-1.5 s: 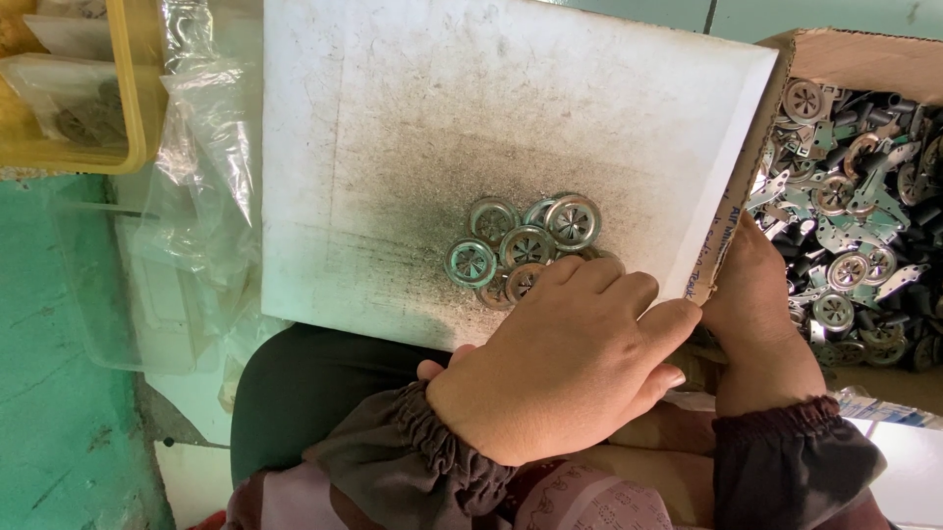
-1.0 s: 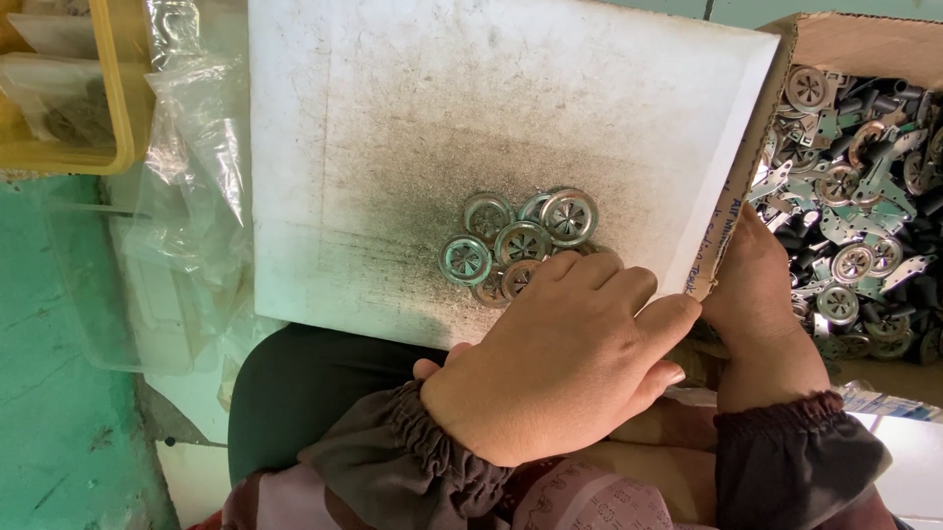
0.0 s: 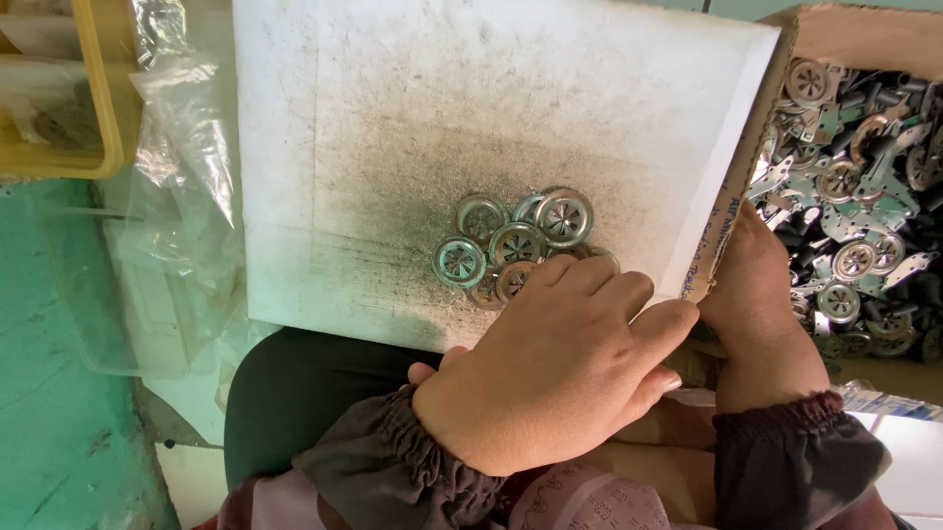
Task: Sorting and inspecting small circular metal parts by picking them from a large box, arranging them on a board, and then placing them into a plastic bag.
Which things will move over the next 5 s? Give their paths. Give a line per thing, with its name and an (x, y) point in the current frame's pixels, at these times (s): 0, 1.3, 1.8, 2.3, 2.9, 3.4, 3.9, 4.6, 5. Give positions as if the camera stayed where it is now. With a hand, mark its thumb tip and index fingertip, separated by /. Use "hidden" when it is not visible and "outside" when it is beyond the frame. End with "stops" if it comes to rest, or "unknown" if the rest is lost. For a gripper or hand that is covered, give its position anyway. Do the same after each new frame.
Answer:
left hand: (669, 368)/(675, 317) (677, 415)/(690, 368) (679, 415)/(692, 361) (679, 415)/(698, 358) (681, 413)/(707, 349) (685, 413)/(718, 342) (686, 407)/(729, 330) (676, 398)/(700, 350) (653, 388)/(689, 355)
right hand: (677, 263)/(701, 199) (676, 279)/(694, 219) (677, 283)/(689, 221) (677, 285)/(691, 220) (674, 282)/(697, 218) (675, 279)/(698, 217) (674, 282)/(699, 209) stops

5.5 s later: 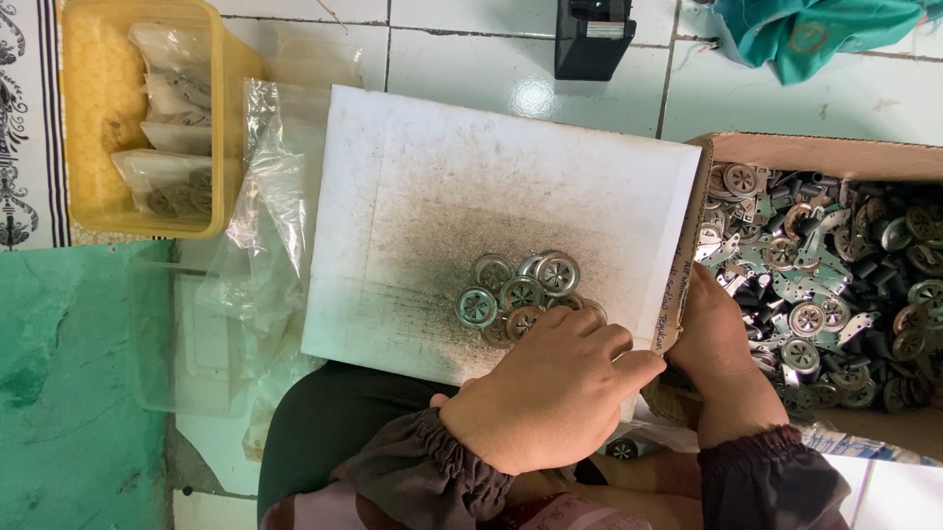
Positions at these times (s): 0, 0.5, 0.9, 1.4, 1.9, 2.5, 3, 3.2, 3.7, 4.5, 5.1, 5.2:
round slotted metal disc: hidden hidden hidden hidden (680, 294) (621, 316) (631, 307) (630, 306) (628, 306) (630, 303) stops
left hand: (612, 392)/(644, 366) (618, 391)/(649, 362) (627, 389)/(662, 360) (629, 388)/(649, 354) (626, 341)/(628, 264) (610, 335)/(629, 301) (628, 350)/(635, 329) (627, 347)/(638, 320) (619, 340)/(620, 296) (628, 351)/(625, 312) (634, 363)/(632, 319) (635, 365)/(632, 320)
right hand: (650, 324)/(671, 261) (651, 323)/(668, 265) (651, 324)/(665, 266) (678, 312)/(678, 280) (688, 324)/(702, 299) (631, 337)/(641, 305) (632, 342)/(638, 303) (631, 340)/(637, 301) (630, 340)/(637, 301) (627, 332)/(638, 299) stops

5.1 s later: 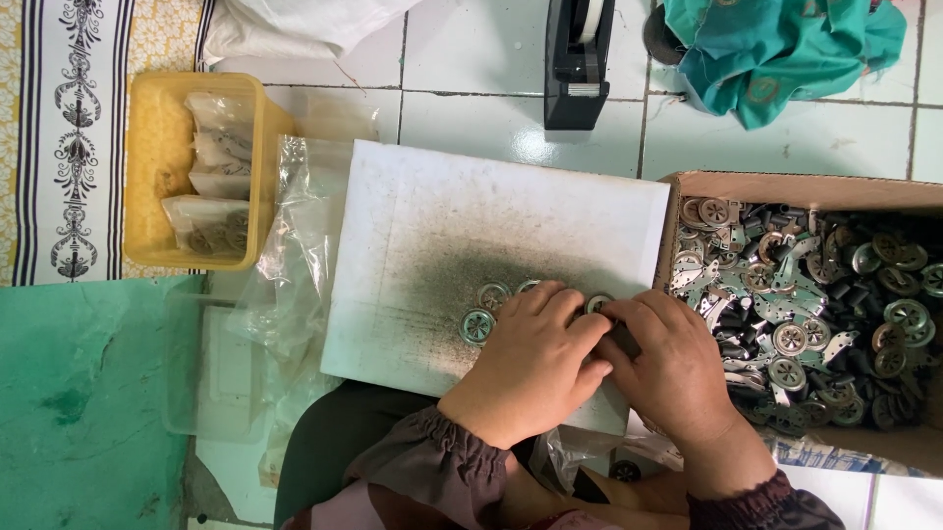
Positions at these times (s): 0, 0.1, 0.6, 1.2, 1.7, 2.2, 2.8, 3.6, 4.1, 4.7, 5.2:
round slotted metal disc: (600, 309) (600, 308) (602, 303) (603, 300) (602, 301) (603, 298) (605, 297) (607, 295) (609, 290) stops
right hand: (605, 341)/(611, 309) (604, 341)/(611, 309) (604, 341)/(614, 305) (606, 337)/(615, 302) (604, 331)/(616, 301) (605, 332)/(617, 299) (604, 328)/(618, 296) (600, 320)/(620, 296) (596, 311)/(622, 293) (599, 304)/(623, 290) (601, 299)/(625, 289)

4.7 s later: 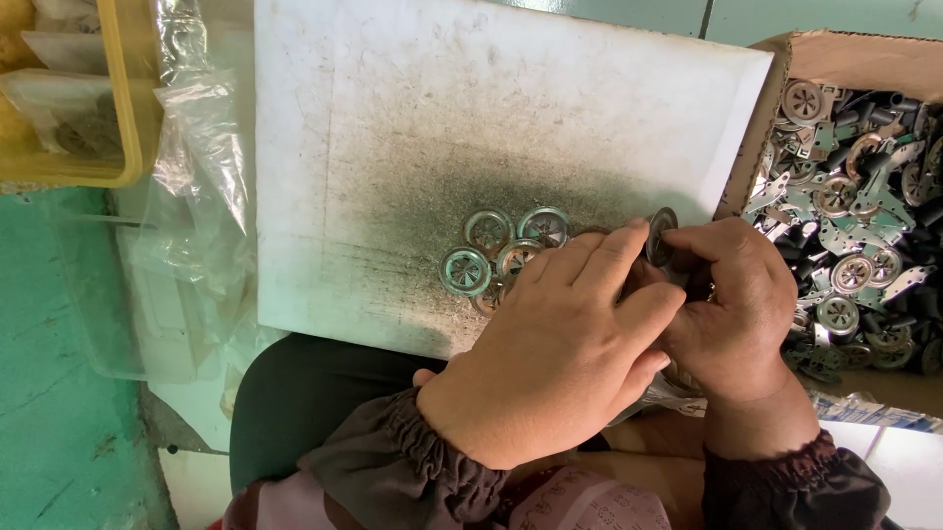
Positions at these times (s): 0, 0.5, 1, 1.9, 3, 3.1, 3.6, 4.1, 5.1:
round slotted metal disc: (660, 237) (660, 234) (660, 229) (660, 228) (652, 263) stops
left hand: (656, 346)/(660, 305) (654, 347)/(657, 302) (651, 342)/(659, 299) (652, 344)/(656, 299) (652, 384)/(668, 325) stops
right hand: (635, 255)/(674, 239) (639, 248)/(675, 237) (640, 241)/(673, 235) (641, 244)/(676, 235) (638, 300)/(664, 259) (638, 298)/(663, 259) (640, 295)/(662, 257) stops

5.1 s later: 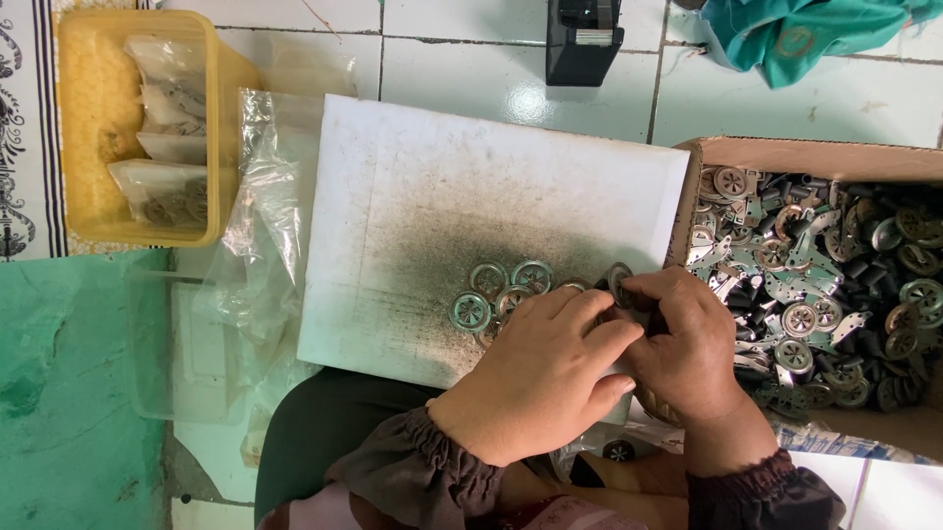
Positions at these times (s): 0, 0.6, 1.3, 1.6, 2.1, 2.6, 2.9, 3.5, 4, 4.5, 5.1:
round slotted metal disc: (620, 286) (621, 285) (621, 286) (618, 285) (648, 283) (604, 298) (601, 302) (596, 305) (616, 316) stops
left hand: (623, 379)/(634, 332) (624, 379)/(633, 332) (624, 381)/(634, 334) (622, 375)/(633, 331) (576, 307)/(591, 289) (546, 302)/(571, 288) (544, 307)/(574, 295) (560, 324)/(586, 315) (570, 321)/(582, 298) (563, 299)/(585, 268) (504, 243)/(522, 223)
right hand: (621, 316)/(632, 284) (622, 314)/(632, 284) (624, 316)/(632, 285) (622, 316)/(634, 285) (657, 292)/(661, 283) (619, 304)/(633, 274) (620, 301)/(627, 276) (628, 313)/(602, 272) (697, 297)/(713, 281) (792, 308)/(801, 292) (792, 323)/(798, 304)

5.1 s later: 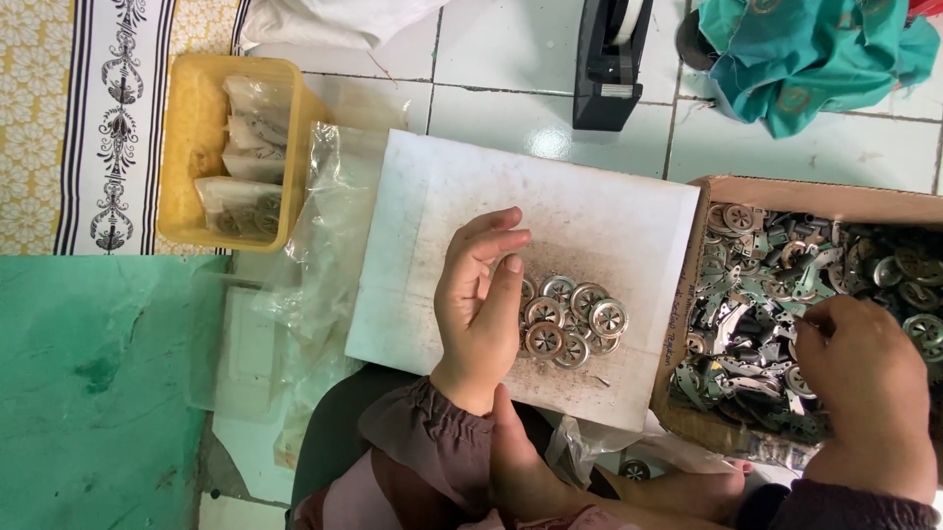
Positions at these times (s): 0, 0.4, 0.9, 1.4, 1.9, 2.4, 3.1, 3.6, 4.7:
long clear plastic bag: hidden hidden hidden hidden (286, 378) outside outside outside outside
left hand: (518, 254)/(533, 237) (542, 276)/(546, 256) (596, 418)/(610, 416) (268, 324)/(218, 314) (268, 385)/(259, 364) outside outside outside outside
right hand: (801, 361)/(808, 343) (785, 350)/(792, 339) (663, 476)/(675, 459) (593, 517)/(587, 491) (579, 519)/(576, 497) outside outside outside outside

